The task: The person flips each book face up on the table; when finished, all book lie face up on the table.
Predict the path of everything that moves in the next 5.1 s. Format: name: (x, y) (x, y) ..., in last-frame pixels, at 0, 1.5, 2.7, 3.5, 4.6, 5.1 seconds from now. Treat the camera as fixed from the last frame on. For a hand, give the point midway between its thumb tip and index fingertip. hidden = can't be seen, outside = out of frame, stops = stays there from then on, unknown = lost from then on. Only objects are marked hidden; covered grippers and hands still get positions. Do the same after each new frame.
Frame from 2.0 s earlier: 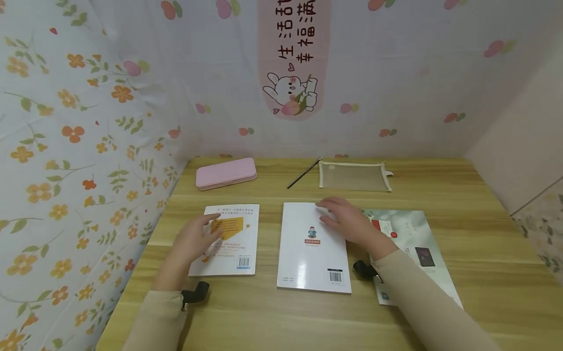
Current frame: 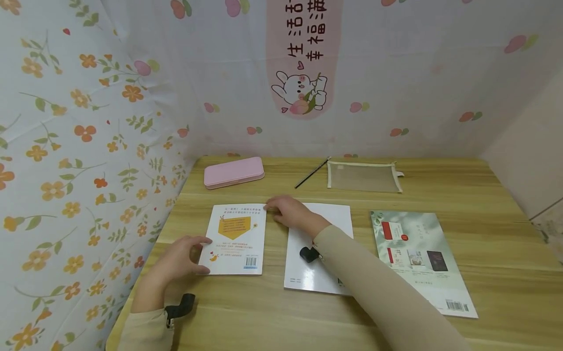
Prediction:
small book with orange bear cover: (234, 238) (232, 235) (226, 199) (229, 216) (236, 238) (236, 238)
left hand: (212, 260) (210, 260) (180, 215) (184, 223) (199, 253) (201, 238)
right hand: (271, 214) (269, 210) (274, 191) (271, 206) (271, 222) (271, 222)

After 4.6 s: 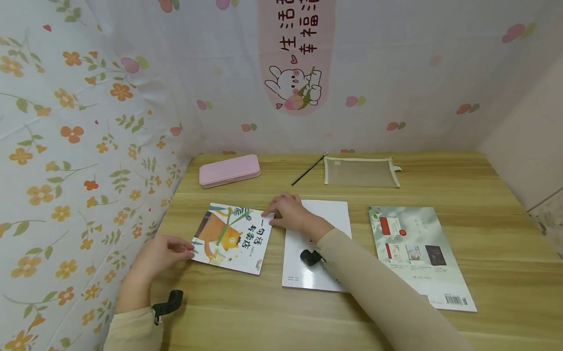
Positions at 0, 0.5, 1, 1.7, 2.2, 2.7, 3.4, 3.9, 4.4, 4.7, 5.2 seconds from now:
left hand: (195, 253) (196, 239) (210, 216) (216, 217) (216, 217) (215, 218) (204, 230) (199, 242) (191, 249) (192, 253) (197, 257)
right hand: (268, 221) (268, 221) (263, 240) (259, 262) (259, 260) (258, 263) (269, 244) (273, 227) (270, 216) (270, 212) (265, 207)

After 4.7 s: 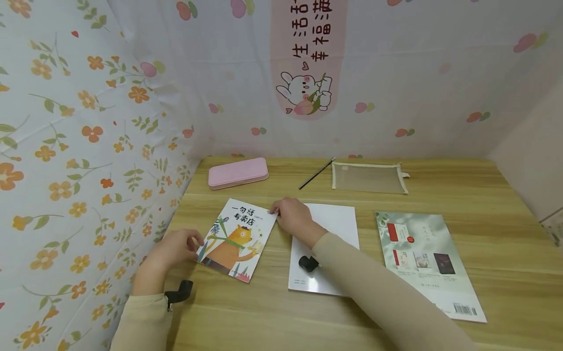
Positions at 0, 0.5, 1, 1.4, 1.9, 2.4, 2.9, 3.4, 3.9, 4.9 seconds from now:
left hand: (200, 253) (206, 257) (215, 243) (237, 236) (261, 242) (279, 249) (288, 257) (293, 265) (297, 264) (298, 269)
right hand: (278, 215) (273, 210) (275, 216) (295, 216) (323, 214) (347, 210) (357, 217) stops

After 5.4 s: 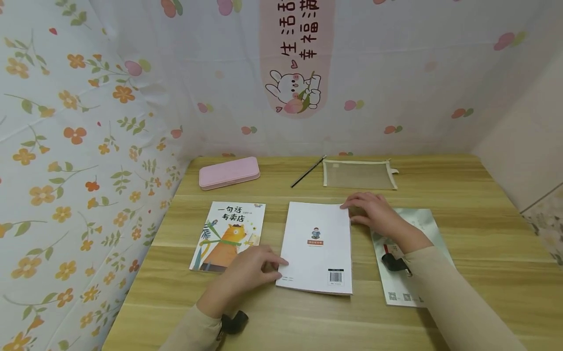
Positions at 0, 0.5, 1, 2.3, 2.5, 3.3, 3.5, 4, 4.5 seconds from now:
book with floral front and white back cover: (316, 246) (313, 240) (309, 229) (308, 207) (310, 209) (314, 234) (316, 239) stops
left hand: (288, 272) (282, 274) (269, 256) (259, 229) (262, 231) (276, 254) (279, 263) (286, 271) (283, 270)
right hand: (350, 215) (351, 214) (354, 207) (363, 194) (361, 193) (351, 212) (348, 213) (343, 212) (345, 217)

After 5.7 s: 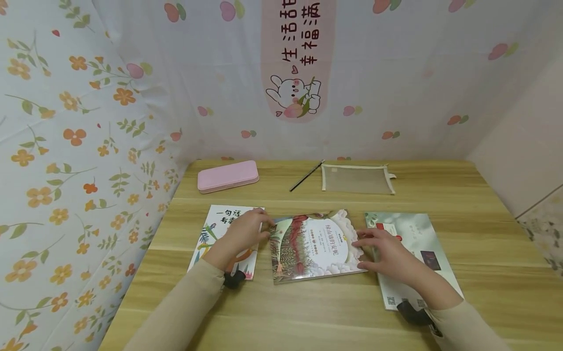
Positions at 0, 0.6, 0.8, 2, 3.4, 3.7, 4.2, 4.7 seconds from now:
left hand: (275, 232) (274, 234) (274, 238) (275, 262) (286, 274) (299, 266) (327, 271) (359, 269)
right hand: (358, 258) (359, 257) (359, 254) (355, 229) (350, 217) (367, 225) (404, 219) (419, 220)

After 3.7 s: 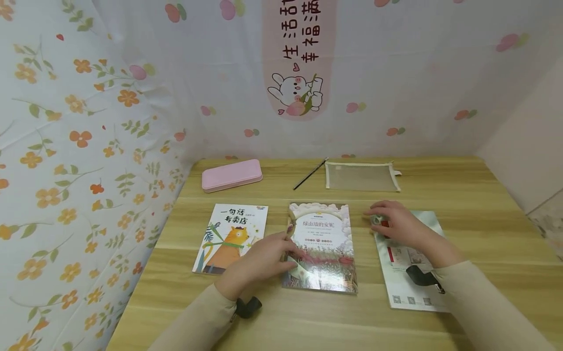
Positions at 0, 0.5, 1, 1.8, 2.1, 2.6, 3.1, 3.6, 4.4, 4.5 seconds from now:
magazine with pale green back cover: (420, 259) (420, 259) (420, 259) (420, 259) (420, 259) (418, 257) (421, 260) (422, 256) (416, 242) (417, 240)
left hand: (303, 264) (330, 269) (363, 267) (391, 282) (395, 287) (390, 287) (386, 287) (389, 298) (376, 282) (376, 281)
right hand: (372, 223) (410, 217) (425, 217) (438, 223) (438, 224) (439, 225) (446, 226) (450, 224) (459, 208) (460, 206)

